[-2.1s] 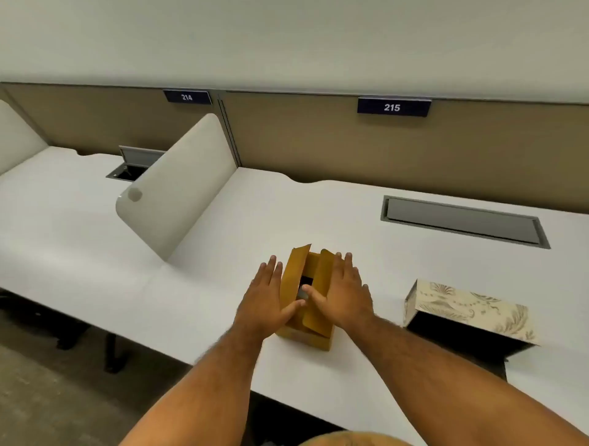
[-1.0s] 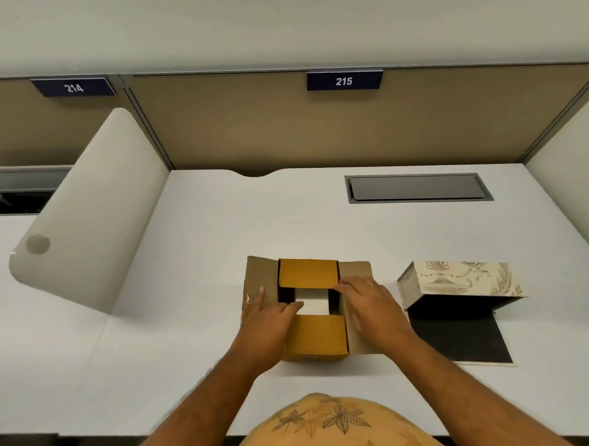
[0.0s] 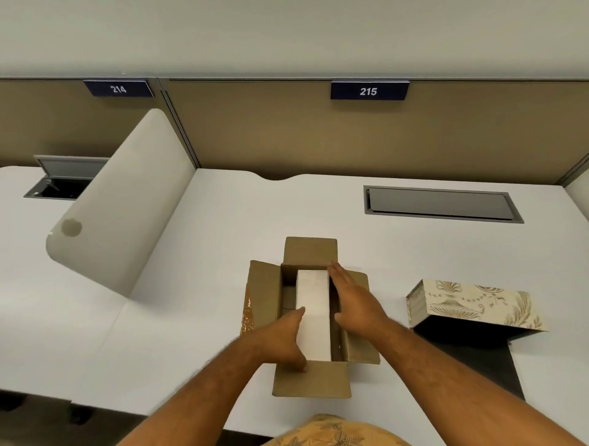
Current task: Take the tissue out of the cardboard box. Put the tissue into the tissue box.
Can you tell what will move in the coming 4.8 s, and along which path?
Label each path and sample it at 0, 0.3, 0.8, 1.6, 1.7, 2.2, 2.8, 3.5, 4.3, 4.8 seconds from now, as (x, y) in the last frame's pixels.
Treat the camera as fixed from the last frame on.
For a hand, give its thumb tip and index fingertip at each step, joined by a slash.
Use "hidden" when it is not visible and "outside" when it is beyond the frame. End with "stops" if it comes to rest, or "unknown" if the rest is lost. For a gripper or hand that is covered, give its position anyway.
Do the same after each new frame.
stack of white tissues: (313, 315) (311, 313) (308, 310) (308, 314) (308, 313) (305, 308) (322, 298) (349, 284) (510, 354) (525, 381)
left hand: (308, 364)/(302, 305) (320, 331)/(295, 303) (312, 311)/(298, 306) (314, 314)/(304, 307) (313, 314)/(307, 305) (308, 308)/(311, 289) (326, 299)/(324, 277) (308, 275)/(315, 266) (442, 322)/(434, 306) (445, 364)/(434, 352)
right hand: (331, 315)/(328, 262) (325, 310)/(327, 263) (311, 303)/(322, 273) (306, 288)/(309, 304) (305, 287)/(311, 301) (302, 279)/(308, 286) (324, 249)/(338, 237) (395, 288)/(418, 266) (526, 359)/(528, 329) (540, 383)/(532, 351)

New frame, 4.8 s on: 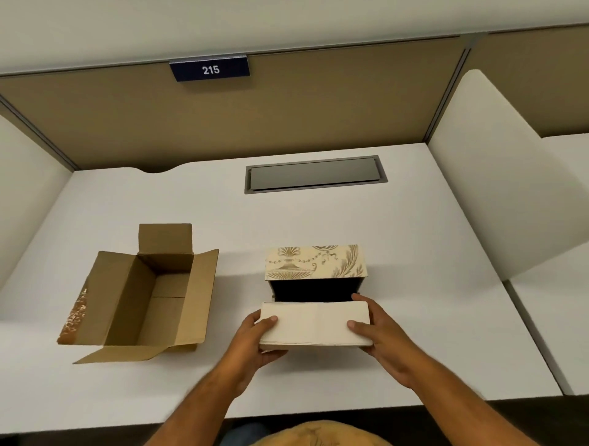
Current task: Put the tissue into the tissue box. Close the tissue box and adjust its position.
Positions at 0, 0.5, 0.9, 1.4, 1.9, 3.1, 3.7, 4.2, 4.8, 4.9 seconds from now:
stack of white tissues: (316, 325) (322, 313) (318, 309) (317, 306) stops
left hand: (274, 323)/(274, 314) (284, 312)/(286, 305) (279, 310)/(280, 305) (282, 309)/(276, 300) (284, 308)/(276, 299) (283, 303)/(274, 298) (282, 300)/(274, 296) (263, 275)/(256, 274) (261, 273)/(263, 263) (260, 276)/(263, 265)
right hand: (348, 323)/(351, 297) (351, 314)/(349, 303) (346, 307)/(349, 295) (355, 297)/(353, 295) (354, 301)/(353, 292) (350, 305)/(356, 294) (348, 306)/(356, 293) (371, 274)/(368, 270) (361, 272)/(365, 266) (362, 277)/(366, 271)

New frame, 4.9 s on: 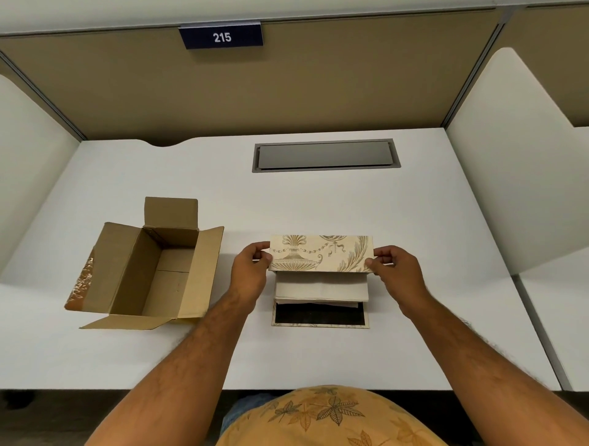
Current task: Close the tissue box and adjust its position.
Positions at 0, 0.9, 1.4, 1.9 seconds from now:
cream floral-patterned tissue box: (321, 265) (321, 289) (321, 296) (322, 296)
left hand: (265, 255)/(268, 245) (263, 320)/(268, 314) (272, 327)/(270, 324) (273, 326)/(269, 322)
right hand: (367, 262)/(372, 256) (368, 323)/(377, 321) (372, 332)/(376, 330) (371, 332)/(373, 327)

